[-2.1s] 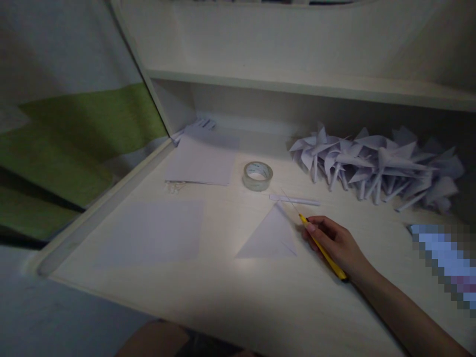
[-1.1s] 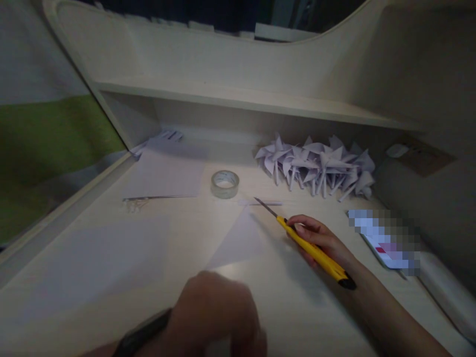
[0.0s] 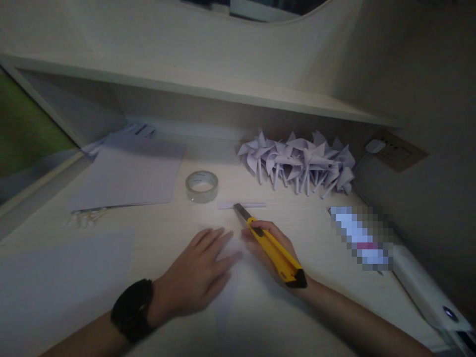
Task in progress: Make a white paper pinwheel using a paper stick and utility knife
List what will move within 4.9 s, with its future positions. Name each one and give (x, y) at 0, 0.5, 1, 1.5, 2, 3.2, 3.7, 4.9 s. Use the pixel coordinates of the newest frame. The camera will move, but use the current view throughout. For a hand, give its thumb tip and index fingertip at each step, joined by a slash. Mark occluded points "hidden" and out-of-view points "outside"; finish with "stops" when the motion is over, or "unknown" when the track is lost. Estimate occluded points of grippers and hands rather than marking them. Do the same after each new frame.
yellow utility knife: (270, 246) (263, 251) (255, 264) (243, 268) (247, 272) (305, 247) (309, 254) (317, 273)
folded white paper triangle: (227, 276) (225, 276) (223, 288) (221, 292) (220, 292) (214, 275) (213, 269) (215, 270)
left hand: (225, 271)/(243, 254) (228, 267)/(236, 248) (224, 272)/(236, 249) (223, 273)/(227, 263) (225, 275)/(223, 276) (223, 264)/(232, 264) (216, 267)/(239, 259) (211, 263)/(239, 254)
right hand: (251, 247)/(254, 226) (245, 248)/(245, 230) (239, 261)/(237, 241) (241, 264)/(238, 250) (237, 268)/(240, 251) (285, 244)/(280, 229) (298, 257)/(278, 242) (281, 262)/(272, 260)

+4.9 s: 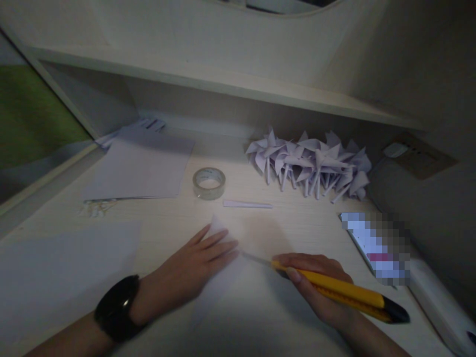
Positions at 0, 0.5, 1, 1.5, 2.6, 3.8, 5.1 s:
folded white paper triangle: (219, 269) (218, 269) (218, 269) (219, 268) (220, 266) (224, 267) (224, 260)
left hand: (215, 262)/(243, 255) (222, 270)/(243, 255) (219, 270)/(244, 257) (215, 268)/(246, 256) (215, 236)/(206, 216) (236, 251)/(237, 239) (233, 251)/(232, 256)

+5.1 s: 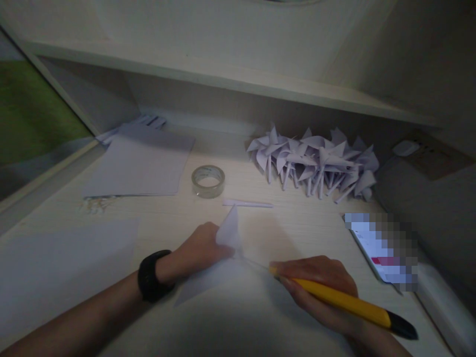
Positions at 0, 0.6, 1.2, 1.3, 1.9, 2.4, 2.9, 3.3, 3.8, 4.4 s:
yellow utility knife: (330, 297) (331, 297) (331, 298) (332, 298) (332, 298) (333, 298) (332, 297) (336, 282) (337, 285) (340, 286)
left hand: (231, 252)/(229, 256) (231, 252)/(230, 255) (231, 252)/(229, 253) (231, 252)/(228, 254) (231, 251)/(230, 252) (232, 251)/(230, 254) (231, 251)/(231, 253) (231, 253)/(228, 259) (227, 269)/(239, 242) (222, 256)/(232, 231)
right hand: (289, 280)/(280, 275) (288, 280)/(281, 274) (287, 280)/(279, 275) (287, 279)/(279, 274) (288, 281)/(279, 274) (289, 279)/(279, 275) (289, 279)/(279, 276) (294, 267)/(285, 262) (294, 266)/(284, 265) (296, 266)/(285, 267)

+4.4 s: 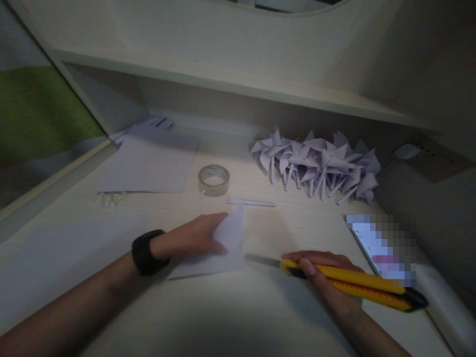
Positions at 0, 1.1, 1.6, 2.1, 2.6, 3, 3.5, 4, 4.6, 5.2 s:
yellow utility knife: (338, 279) (320, 284) (320, 283) (320, 283) (318, 291) (316, 290) (317, 289) (317, 290) (317, 294) (318, 295)
left hand: (227, 250)/(236, 228) (219, 261)/(222, 246) (212, 265)/(226, 244) (220, 259)/(225, 251) (218, 256)/(226, 251) (218, 256)/(227, 253) (218, 256)/(226, 251) (222, 251)/(228, 250) stops
right hand: (298, 260)/(287, 261) (281, 267)/(274, 267) (282, 266)/(273, 266) (281, 265)/(274, 267) (279, 274)/(269, 272) (277, 274)/(270, 271) (278, 276)/(271, 271) (279, 278)/(271, 273) stops

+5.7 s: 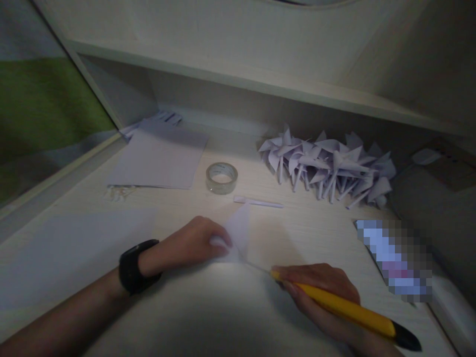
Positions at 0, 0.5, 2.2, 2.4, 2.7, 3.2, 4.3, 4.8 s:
yellow utility knife: (331, 302) (338, 272) (343, 272) (342, 271) (343, 273) (340, 278) (342, 282) (343, 283)
folded white paper triangle: (231, 242) (234, 244) (217, 248) stops
left hand: (227, 251)/(233, 249) (223, 261)/(231, 261) (241, 246)/(240, 254) (242, 244)/(240, 252) (242, 246)/(241, 255) stops
right hand: (290, 284)/(280, 278) (318, 252)/(307, 250) (306, 257)/(298, 256) (304, 256)/(298, 257) (305, 259)/(299, 259) (302, 266)/(295, 262) (299, 268)/(293, 265) (300, 270)/(293, 268)

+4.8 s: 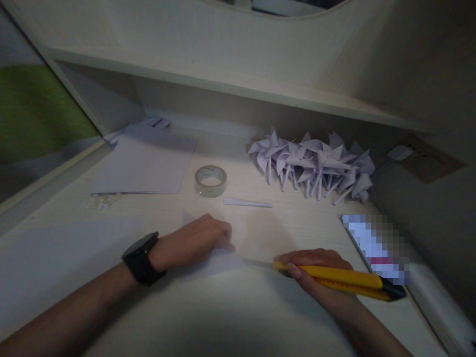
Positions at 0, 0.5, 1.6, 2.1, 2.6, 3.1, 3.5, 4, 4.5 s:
folded white paper triangle: (208, 251) hidden (207, 263) (207, 257) stops
right hand: (287, 267)/(281, 265) (287, 275)/(279, 274) (289, 281)/(285, 278) stops

